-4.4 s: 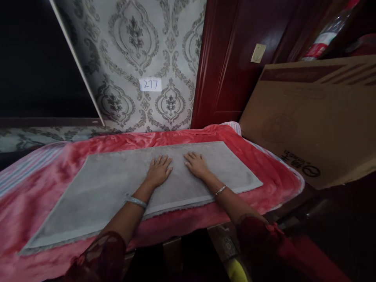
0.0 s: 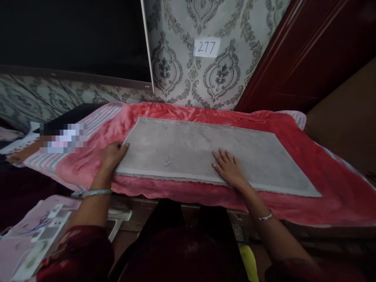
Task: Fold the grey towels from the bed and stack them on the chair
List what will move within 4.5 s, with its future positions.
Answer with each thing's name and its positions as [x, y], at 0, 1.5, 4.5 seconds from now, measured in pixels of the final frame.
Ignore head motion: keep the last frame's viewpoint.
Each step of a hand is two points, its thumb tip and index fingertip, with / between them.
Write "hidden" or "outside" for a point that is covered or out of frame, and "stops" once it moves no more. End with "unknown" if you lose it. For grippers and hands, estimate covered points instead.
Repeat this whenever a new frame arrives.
grey towel: [206, 153] [198, 154] [230, 154]
left hand: [127, 144]/[123, 148] [126, 145]/[124, 148] [213, 147]/[212, 148]
right hand: [211, 164]/[211, 153] [174, 196]/[167, 175] [208, 141]/[200, 142]

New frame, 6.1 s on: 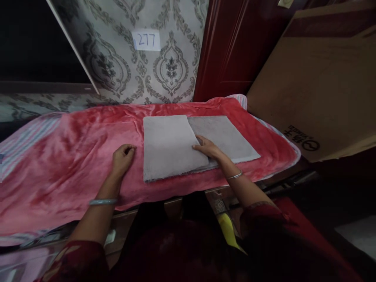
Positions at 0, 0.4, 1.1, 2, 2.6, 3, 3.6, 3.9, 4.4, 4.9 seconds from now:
left hand: [133, 149]/[135, 149] [133, 149]/[135, 148] [140, 135]/[143, 132] [181, 114]/[180, 117] [183, 118]/[182, 121] [183, 116]/[184, 116] [186, 126]/[186, 120] [187, 127]/[187, 120] [181, 158]/[185, 157] [184, 174]/[194, 162]
right hand: [192, 147]/[191, 137] [196, 151]/[195, 139] [195, 152]/[194, 142] [199, 152]/[193, 147] [200, 159]/[195, 150] [182, 157]/[177, 141] unknown

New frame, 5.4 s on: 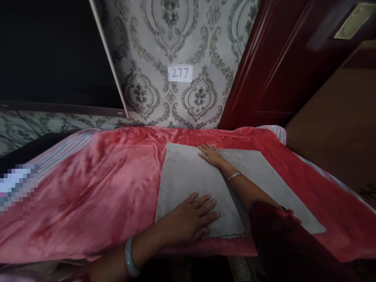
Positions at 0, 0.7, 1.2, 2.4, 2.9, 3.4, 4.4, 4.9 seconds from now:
grey towel: [223, 188] [223, 188] [223, 188] [215, 180] [210, 185] [201, 193] [199, 186] [200, 187]
left hand: [207, 234]/[221, 216] [185, 247]/[201, 227] [184, 241]/[200, 224] [185, 230]/[201, 219] [185, 236]/[200, 221] [181, 172]/[181, 169] [179, 174]/[182, 166] [178, 183]/[182, 170]
right hand: [198, 154]/[197, 146] [168, 169]/[163, 158] [169, 154]/[167, 146] [282, 183]/[283, 183] unknown

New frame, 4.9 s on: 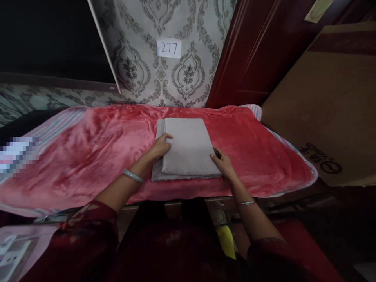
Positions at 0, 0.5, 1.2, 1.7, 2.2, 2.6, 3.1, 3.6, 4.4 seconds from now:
left hand: [169, 148]/[172, 138] [169, 139]/[168, 132] [168, 137]/[168, 128] [170, 144]/[172, 131] [188, 166]/[187, 152] [176, 155]/[183, 151] [183, 137]/[185, 129] [181, 129]/[179, 122] [200, 142]/[206, 136]
right hand: [209, 155]/[210, 147] [209, 154]/[208, 148] [209, 156]/[210, 147] [210, 153]/[210, 145] [190, 156]/[186, 146] [173, 158]/[170, 148] [172, 160]/[167, 148] [172, 161]/[166, 149] [184, 174]/[177, 160]

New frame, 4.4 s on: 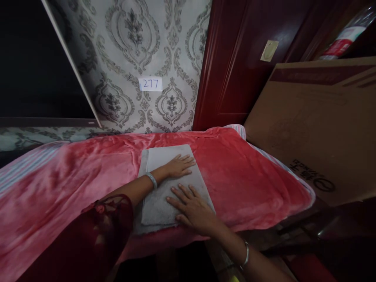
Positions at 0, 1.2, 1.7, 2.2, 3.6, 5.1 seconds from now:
grey towel: [173, 185] [173, 185] [173, 185] [173, 185] [174, 185] [162, 156]
left hand: [191, 172]/[196, 164] [168, 171]/[173, 167] [166, 164]/[165, 155] [160, 154]/[158, 147] [138, 203]/[152, 192] [142, 186]/[141, 177]
right hand: [174, 219]/[166, 200] [164, 212]/[156, 198] [151, 222]/[140, 208] [152, 222]/[140, 208] [214, 201]/[203, 186] [160, 149]/[164, 146]

